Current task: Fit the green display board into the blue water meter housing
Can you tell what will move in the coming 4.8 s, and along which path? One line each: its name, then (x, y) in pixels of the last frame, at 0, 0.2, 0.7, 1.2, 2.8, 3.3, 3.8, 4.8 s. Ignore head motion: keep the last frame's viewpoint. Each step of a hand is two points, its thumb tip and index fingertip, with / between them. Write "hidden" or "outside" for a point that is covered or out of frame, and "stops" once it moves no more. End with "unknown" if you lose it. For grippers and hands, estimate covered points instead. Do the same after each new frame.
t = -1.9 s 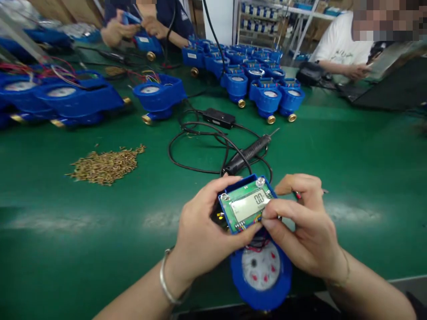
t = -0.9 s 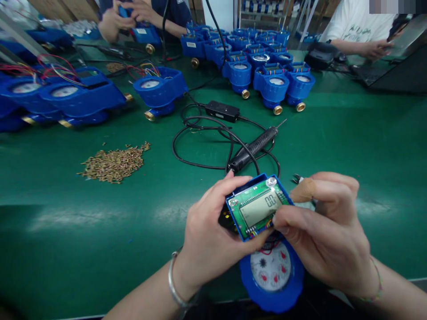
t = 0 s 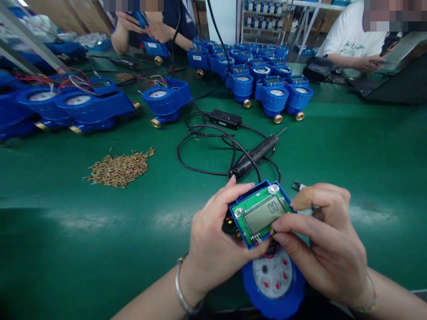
green display board in blue tray: (263, 214) (262, 214) (262, 213) (261, 216) hidden (253, 213) (253, 214) (263, 222)
left hand: (265, 231)/(253, 189) (265, 230)/(254, 188) (264, 228)/(250, 188) (278, 241)/(254, 191) unknown

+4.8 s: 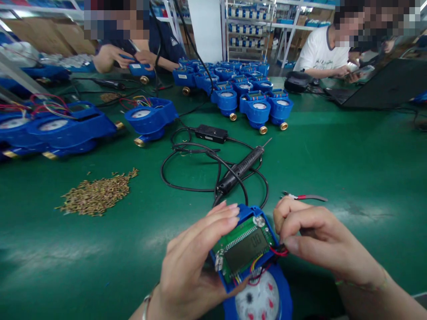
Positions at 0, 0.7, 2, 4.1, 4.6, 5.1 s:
green display board in blue tray: (246, 249) (247, 251) (236, 241) (225, 232) (240, 227) (236, 224)
left hand: (252, 266)/(239, 225) (250, 265)/(239, 222) (245, 260)/(228, 213) unknown
right hand: (280, 245)/(287, 257) (278, 240)/(286, 251) (282, 261)/(270, 252) (237, 253)/(244, 244) (247, 228)/(254, 239) (244, 232)/(251, 233)

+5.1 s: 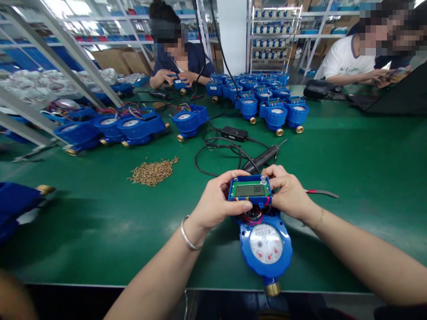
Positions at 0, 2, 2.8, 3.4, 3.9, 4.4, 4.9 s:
green display board in blue tray: (250, 190) (249, 195) (249, 185) (251, 186) (248, 187) (250, 186) (259, 202)
left hand: (255, 211)/(250, 178) (250, 216)/(251, 179) (253, 207)/(245, 172) (257, 204)/(247, 176) (256, 205)/(247, 176) (256, 205)/(246, 176) (263, 221)/(256, 184)

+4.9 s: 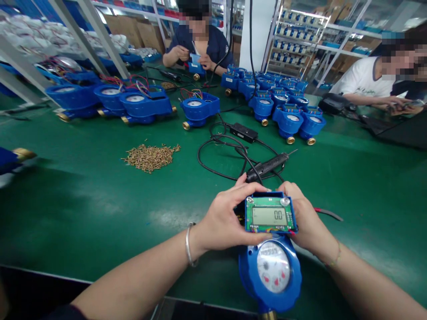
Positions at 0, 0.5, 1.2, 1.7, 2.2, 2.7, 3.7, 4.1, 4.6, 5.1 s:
green display board in blue tray: (270, 215) (268, 212) (268, 206) (266, 208) (266, 208) (266, 208) (261, 212) stops
left hand: (275, 239)/(272, 196) (273, 235)/(268, 193) (270, 223)/(265, 191) (269, 224)/(264, 191) (267, 225)/(263, 191) (270, 223)/(264, 189) (266, 228)/(255, 196) (266, 230)/(258, 196) (265, 232)/(257, 199) (263, 233)/(259, 199)
right hand: (272, 211)/(276, 218) (271, 218)/(272, 224) (300, 228)/(300, 207) (289, 221)/(288, 206) (289, 221)/(281, 209) (282, 220)/(278, 212) (283, 234)/(278, 211) (288, 228)/(278, 217) (281, 217)/(277, 199) (275, 237)/(264, 195)

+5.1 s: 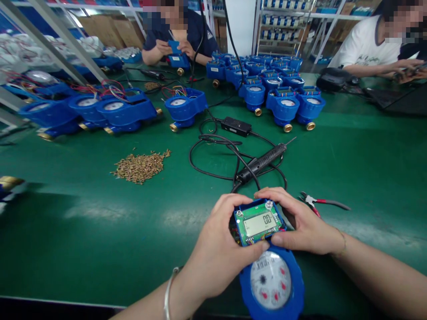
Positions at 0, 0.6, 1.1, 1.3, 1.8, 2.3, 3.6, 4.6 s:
blue water meter housing: (268, 268) (268, 266) (267, 268) (266, 265) (260, 244) (256, 242) (264, 257) (264, 247)
left hand: (261, 242)/(254, 205) (266, 278)/(256, 205) (249, 230)/(247, 202) (248, 230)/(246, 209) (246, 234)/(243, 213) (241, 231)/(241, 212) (251, 221)/(242, 207) (254, 220)/(247, 206)
right hand: (273, 248)/(258, 199) (271, 246)/(257, 203) (273, 244)/(258, 203) (277, 250)/(259, 205) (284, 239)/(263, 207) (288, 245)/(257, 200) (280, 239)/(275, 198) (289, 248)/(278, 189)

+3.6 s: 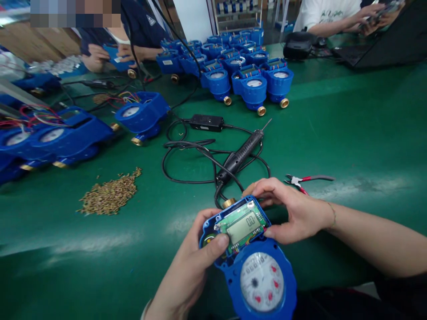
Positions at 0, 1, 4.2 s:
green display board in blue tray: (242, 228) (246, 226) (230, 228)
blue water meter housing: (254, 264) (247, 252) (224, 232)
black electric screwdriver: (242, 155) (242, 155) (94, 131)
left hand: (230, 233)/(224, 215) (232, 233)/(228, 213) (229, 255)/(225, 225)
right hand: (265, 241)/(251, 201) (274, 250)/(257, 186) (23, 161)/(38, 137)

